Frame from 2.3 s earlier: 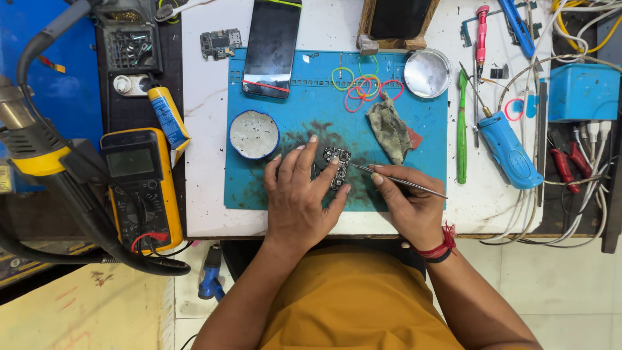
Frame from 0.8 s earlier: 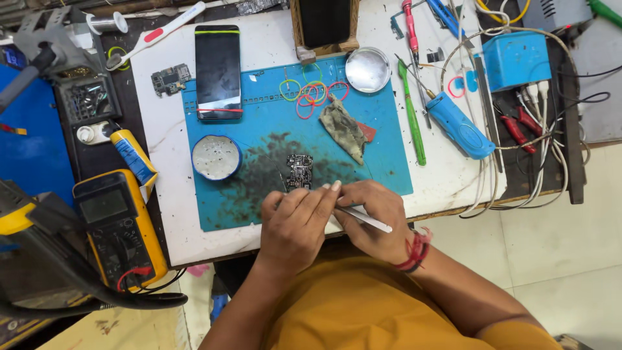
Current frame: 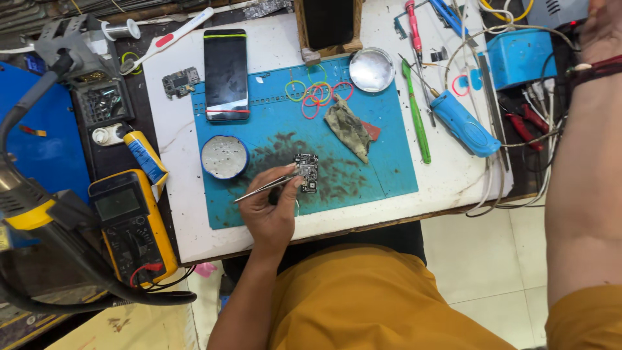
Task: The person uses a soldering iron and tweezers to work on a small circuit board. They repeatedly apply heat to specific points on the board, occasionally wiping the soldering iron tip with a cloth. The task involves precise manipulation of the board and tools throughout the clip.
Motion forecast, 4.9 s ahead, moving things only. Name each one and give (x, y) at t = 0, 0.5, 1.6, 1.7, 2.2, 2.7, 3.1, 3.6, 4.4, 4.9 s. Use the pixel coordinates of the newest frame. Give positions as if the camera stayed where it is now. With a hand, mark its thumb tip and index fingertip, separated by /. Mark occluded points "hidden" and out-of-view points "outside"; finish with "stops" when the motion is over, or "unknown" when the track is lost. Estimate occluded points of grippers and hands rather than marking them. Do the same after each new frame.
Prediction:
metal tweezers: (267, 186) (271, 185) (286, 189) stops
left hand: (300, 179)/(290, 167) (301, 177)/(296, 170) (311, 179)/(305, 174) stops

